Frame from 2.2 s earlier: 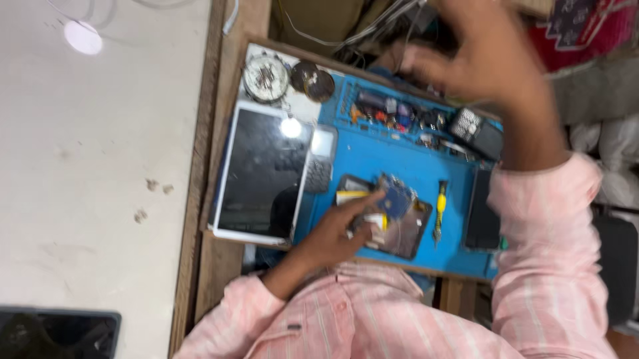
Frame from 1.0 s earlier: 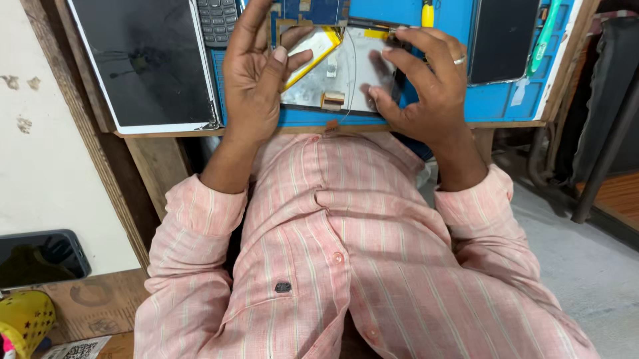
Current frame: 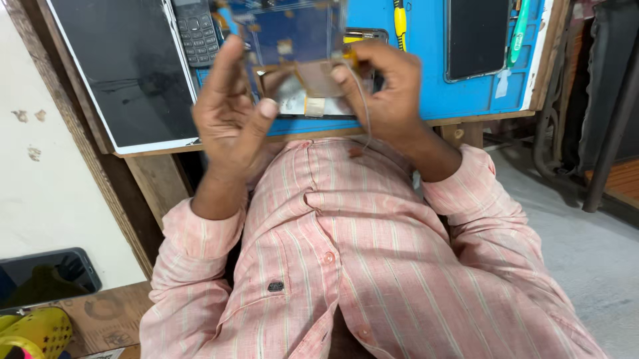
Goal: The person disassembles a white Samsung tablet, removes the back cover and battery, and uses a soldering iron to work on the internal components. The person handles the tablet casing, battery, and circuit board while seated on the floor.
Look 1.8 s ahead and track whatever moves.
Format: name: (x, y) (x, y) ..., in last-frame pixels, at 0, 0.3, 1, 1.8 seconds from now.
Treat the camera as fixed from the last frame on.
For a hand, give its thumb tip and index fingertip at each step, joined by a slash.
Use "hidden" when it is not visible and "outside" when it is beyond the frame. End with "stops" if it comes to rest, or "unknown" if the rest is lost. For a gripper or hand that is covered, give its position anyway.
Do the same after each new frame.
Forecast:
blue circuit board: (290, 35) (285, 22) (275, 84) (280, 98)
yellow-edged silver battery: (327, 76) (364, 74) (355, 82) (355, 82)
left hand: (272, 100)/(239, 43) (262, 82)/(232, 31) (273, 126)/(266, 115) (278, 144)/(273, 129)
right hand: (335, 69)/(345, 56) (362, 65)/(378, 47) (371, 62)/(356, 36) outside

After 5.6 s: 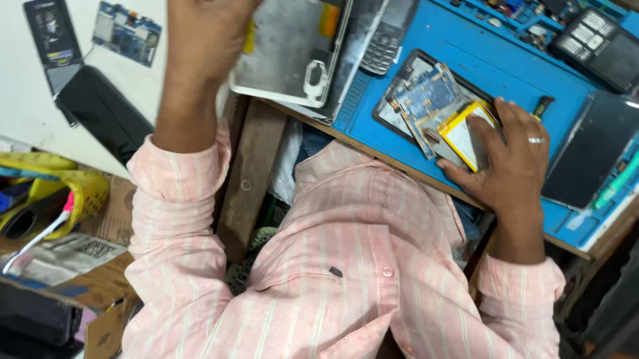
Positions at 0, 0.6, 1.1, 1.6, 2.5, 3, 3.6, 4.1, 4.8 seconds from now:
white-framed display panel with metal back: (290, 45) (467, 109) (514, 114) (572, 103) (559, 101) (406, 74) (345, 57) (338, 62) (338, 62)
small dark circuit board: hidden (455, 54) (504, 41) (450, 92) (442, 91) hidden hidden hidden hidden
white tablet with cracked black screen: (344, 60) (344, 60) (344, 60) (344, 60) (297, 47) (236, 42) (336, 44) (478, 53) (520, 69)
left hand: outside (452, 87)/(459, 42) (490, 50)/(508, 37) (436, 90)/(465, 73) (343, 77)/outside (260, 32)/outside (267, 50)/(315, 5) (452, 115)/(423, 14) (488, 136)/(458, 36)
right hand: (440, 161)/(476, 124) (511, 138)/(559, 100) (552, 121)/(597, 92) (606, 126)/outside (617, 113)/outside (472, 40)/(471, 38) (371, 10)/outside (459, 136)/(474, 59) (443, 184)/(495, 102)

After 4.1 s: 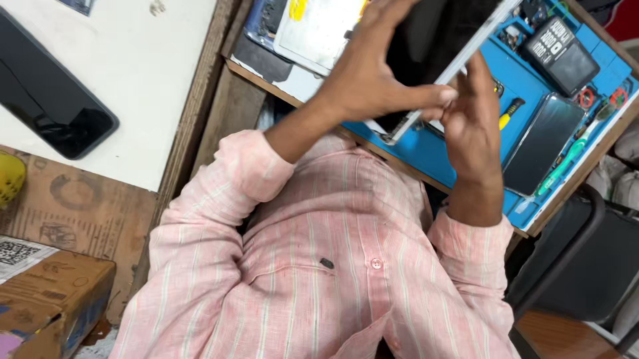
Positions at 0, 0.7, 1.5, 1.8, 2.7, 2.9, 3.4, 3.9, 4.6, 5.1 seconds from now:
white tablet with cracked black screen: (444, 45) (472, 66) (461, 87) (448, 86) (464, 79) (469, 75) (475, 53) (466, 54) (457, 63) (462, 62)
left hand: (442, 98)/outside (472, 121)/(452, 17) (461, 126)/(439, 24) (457, 119)/(434, 29) (475, 119)/(421, 17) (478, 129)/(426, 16) (467, 139)/(427, 6) (466, 138)/(435, 6) (469, 136)/(435, 9) (478, 136)/(438, 5)
right hand: (456, 118)/(464, 43) (429, 168)/(476, 89) (430, 169)/(479, 97) (444, 161)/(477, 97) (456, 161)/(477, 120) (456, 165)/(472, 123) (452, 174)/(483, 124) (455, 172)/(477, 122) (445, 162)/(463, 124) (455, 167)/(476, 120)

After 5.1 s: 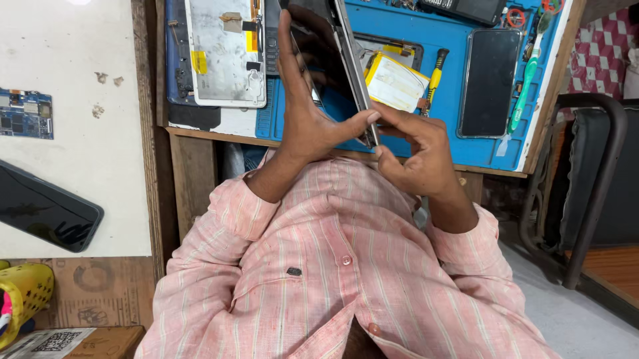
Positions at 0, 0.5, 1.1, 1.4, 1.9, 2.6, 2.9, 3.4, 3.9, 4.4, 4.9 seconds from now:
white tablet with cracked black screen: (329, 58) (393, 51) (376, 93) (366, 80) (341, 68) (349, 37) (346, 41) (350, 35) (354, 31) (353, 36) (348, 50)
grey tablet back cover: hidden hidden (386, 89) (374, 75) hidden hidden hidden hidden hidden hidden hidden
left hand: (376, 115)/(280, 23) (343, 90)/(312, 31) (349, 100)/(368, 82) (341, 88)/(340, 64) (388, 120)/(307, 41) (390, 121)/(281, 37) (390, 120)/(280, 43) (395, 119)/(292, 39) (392, 127)/(302, 32) (397, 124)/(303, 36) (398, 126)/(309, 39)
right hand: (380, 148)/(373, 101) (397, 126)/(402, 89) (418, 109)/(458, 59) (414, 97)/(418, 81) (377, 123)/(388, 102) (391, 135)/(395, 121) (395, 129)/(399, 105) (399, 119)/(396, 82) (391, 102)/(390, 66) (389, 91)/(384, 51) (359, 74)/outside

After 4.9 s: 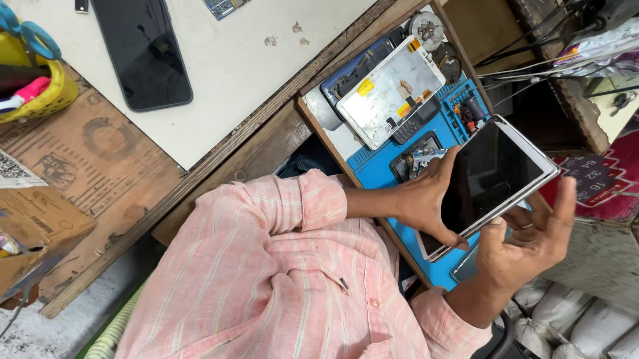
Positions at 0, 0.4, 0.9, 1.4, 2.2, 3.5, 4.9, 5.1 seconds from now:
white tablet with cracked black screen: (489, 184) (486, 185) (492, 189) (498, 189) (483, 194) (496, 222) (449, 240) (453, 239)
left hand: (461, 250)/(454, 146) (461, 249)/(454, 142) (457, 254)/(465, 147) (448, 239)/(480, 135) (436, 237)/(484, 144) (439, 248)/(547, 192) (399, 256)/(502, 252) (399, 246)/(505, 249)
right hand: (495, 208)/(563, 181) (494, 207)/(556, 173) (531, 213)/(571, 184) (570, 232)/(576, 222) (555, 238)/(563, 232) (540, 252)/(559, 207) (505, 255)/(500, 243) (512, 256)/(504, 237)

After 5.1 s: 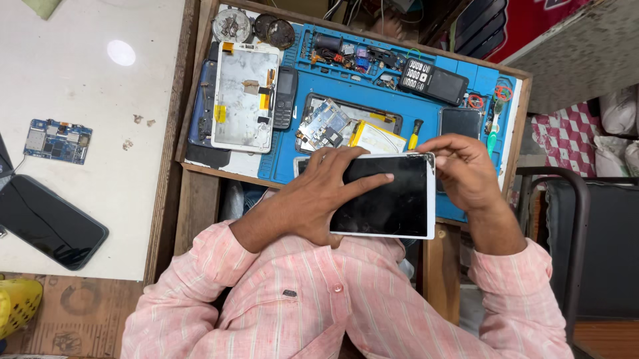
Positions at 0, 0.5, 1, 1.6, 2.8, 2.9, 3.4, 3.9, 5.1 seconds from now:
white tablet with cracked black screen: (371, 196) (384, 159) (377, 129) (346, 139) (338, 133) (337, 128) (341, 125) (354, 135) (344, 134)
left hand: (336, 243)/(391, 177) (344, 169)/(396, 153) (362, 164)/(323, 109) (368, 153)/(311, 101) (371, 161)/(295, 101) (374, 163)/(293, 99) (380, 173)/(299, 98) (377, 183)/(315, 99) (362, 169)/(323, 99)
right hand: (437, 157)/(422, 147) (438, 186)/(428, 159) (399, 176)/(412, 139) (390, 186)/(381, 148) (384, 187)/(375, 153) (384, 186)/(376, 153) (381, 172)/(373, 135) (380, 158)/(386, 88) (392, 142)/(420, 81)

